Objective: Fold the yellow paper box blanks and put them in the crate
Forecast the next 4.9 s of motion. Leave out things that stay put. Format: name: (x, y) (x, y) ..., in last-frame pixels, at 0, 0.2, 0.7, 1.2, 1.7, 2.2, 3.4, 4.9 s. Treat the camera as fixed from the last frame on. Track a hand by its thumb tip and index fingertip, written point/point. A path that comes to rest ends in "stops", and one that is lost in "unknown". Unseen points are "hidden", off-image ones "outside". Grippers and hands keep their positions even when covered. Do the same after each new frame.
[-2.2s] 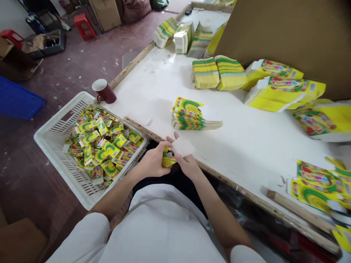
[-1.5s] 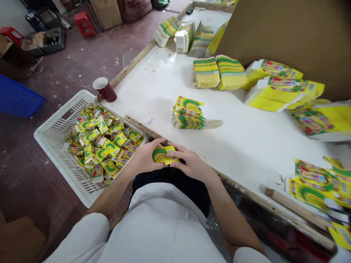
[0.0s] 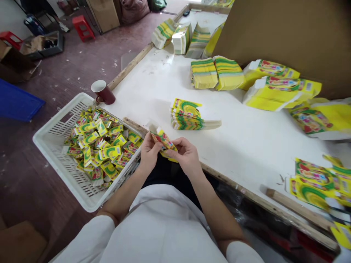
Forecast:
yellow paper box blank: (165, 142) (165, 142) (168, 154) (173, 155) (165, 153) (166, 150) hidden hidden
yellow paper box blank: (188, 106) (188, 106) (188, 106) (188, 106) (188, 106) (188, 106) (158, 139) (164, 152)
left hand: (160, 142)/(160, 134) (161, 141)/(161, 141) (169, 168)/(168, 141) (176, 164)/(173, 141) (169, 158)/(171, 141) (166, 159)/(165, 143) (155, 131)/(167, 124) (169, 159)/(169, 143)
right hand: (165, 151)/(170, 146) (169, 149)/(175, 149) (174, 154)/(166, 152) (178, 146)/(166, 135) (164, 158)/(166, 137) (172, 155)/(165, 151) (161, 158)/(167, 142) (164, 158)/(160, 140)

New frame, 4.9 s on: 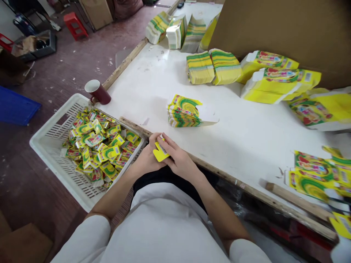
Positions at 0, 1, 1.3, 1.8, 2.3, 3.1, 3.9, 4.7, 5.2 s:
yellow paper box blank: (161, 151) (128, 160) (120, 162) stops
yellow paper box blank: (188, 102) (187, 105) (189, 104) (147, 139) (158, 138) (163, 154) (160, 153) hidden hidden
left hand: (167, 158)/(167, 141) (120, 146)/(108, 131) (152, 154)/(150, 137) (138, 133)/(150, 132) (143, 145)/(148, 126) (165, 161)/(168, 143) (159, 159)/(162, 143) (167, 155)/(168, 143) (174, 153)/(174, 143)
right hand: (161, 157)/(157, 139) (193, 116)/(194, 106) (193, 121)/(199, 110) (151, 158)/(156, 141) (175, 143)/(166, 140) (170, 146)/(164, 133) (159, 162)/(154, 150) (194, 117)/(194, 108) (195, 118)/(199, 105)

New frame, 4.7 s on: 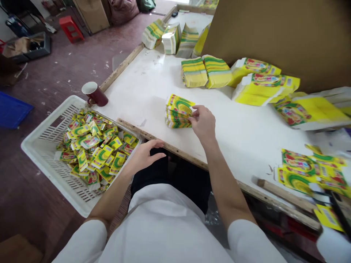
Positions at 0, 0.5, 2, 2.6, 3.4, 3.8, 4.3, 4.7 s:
yellow paper box blank: (183, 104) (185, 104) (166, 146) (164, 146) (142, 136) hidden hidden hidden
yellow paper box blank: hidden hidden (188, 100) (188, 100) (188, 100) (184, 105) (160, 130) (158, 134)
left hand: (165, 155)/(165, 143) (172, 153)/(172, 143) (168, 155)/(166, 132) (164, 155)/(160, 137) (144, 143)/(139, 129) (144, 145)/(141, 136) (160, 131)/(160, 121) (148, 135)/(153, 126)
right hand: (190, 119)/(190, 110) (191, 119)/(194, 107) (169, 141)/(164, 128) (165, 151)/(157, 142) (171, 135)/(175, 113) (187, 115)/(189, 104) (168, 139)/(173, 127) (164, 143)/(162, 136)

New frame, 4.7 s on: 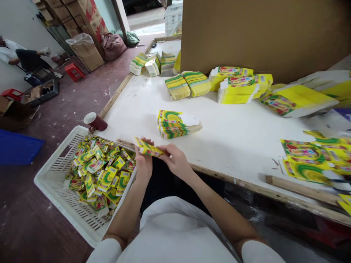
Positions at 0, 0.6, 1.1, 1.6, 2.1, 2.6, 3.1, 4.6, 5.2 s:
yellow paper box blank: (150, 149) (156, 160) (162, 164) (161, 162) hidden hidden hidden hidden hidden
yellow paper box blank: (172, 116) (172, 116) (172, 116) (172, 116) (171, 117) (146, 152) (153, 155) (161, 157) hidden
left hand: (141, 151)/(146, 143) (166, 169)/(156, 147) (167, 170)/(162, 154) (164, 171)/(161, 150) (123, 155)/(115, 147) (147, 146)/(150, 143) (144, 152)/(146, 146) (163, 165)/(159, 150) (138, 166)/(134, 156)
right hand: (160, 156)/(156, 150) (163, 158)/(165, 142) (163, 160)/(157, 144) (165, 170)/(158, 166) (178, 125)/(177, 116) (155, 166)/(160, 157) (166, 154)/(164, 156) (165, 165)/(157, 161) (178, 126)/(178, 117)

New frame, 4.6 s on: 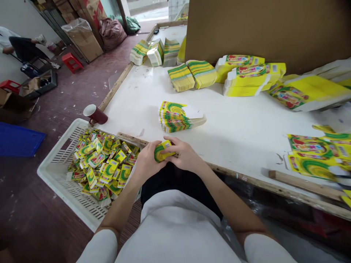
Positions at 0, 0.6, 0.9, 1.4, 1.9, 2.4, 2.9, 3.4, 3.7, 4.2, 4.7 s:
yellow paper box blank: (174, 107) (175, 110) (148, 143) (151, 148) (159, 155) (158, 155) (162, 154) (132, 154) (115, 154) stops
yellow paper box blank: hidden hidden (174, 108) (174, 108) (174, 108) (174, 108) (174, 108) (174, 111) (166, 123) (143, 150) (149, 148)
left hand: (165, 159)/(161, 143) (139, 159)/(135, 149) (148, 146)/(152, 133) (142, 146)/(145, 140) (168, 162)/(160, 140) (164, 163)/(160, 144) (161, 159)/(159, 141) (135, 156)/(129, 146) (160, 153)/(156, 137) (133, 149)/(144, 138) (144, 152)/(144, 144)
right hand: (166, 159)/(159, 155) (181, 119)/(181, 110) (159, 151)/(161, 137) (164, 148)/(159, 149) (164, 152)/(166, 130) (159, 162)/(153, 143) (163, 161)/(155, 149) (182, 118)/(181, 108) (173, 134)/(173, 120) (152, 162)/(153, 149) (155, 153)/(155, 153)

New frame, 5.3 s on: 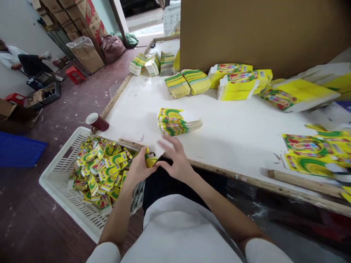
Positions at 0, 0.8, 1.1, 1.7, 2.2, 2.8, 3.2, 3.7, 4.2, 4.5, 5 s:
yellow paper box blank: (151, 158) (161, 159) (156, 157) hidden hidden hidden hidden hidden hidden hidden hidden
yellow paper box blank: (172, 113) (172, 113) (172, 113) (172, 113) (172, 116) (137, 148) (149, 155) (151, 158) (160, 162) (158, 162) (159, 159)
left hand: (159, 165)/(153, 147) (163, 166)/(158, 149) (161, 165)/(154, 146) (134, 162)/(124, 148) (162, 165)/(160, 153) (134, 145)/(146, 140) (148, 156)/(146, 150) (149, 172)/(138, 139) (165, 167)/(161, 153) (163, 168)/(156, 151) (159, 165)/(155, 149)
right hand: (158, 158)/(155, 145) (163, 161)/(152, 149) (161, 165)/(153, 159) (171, 129)/(171, 116) (179, 123)/(178, 116) (146, 172)/(149, 154) (160, 157)/(156, 156) (164, 155)/(155, 158) (160, 154)/(155, 143) (159, 167)/(150, 156) (162, 167)/(154, 153)

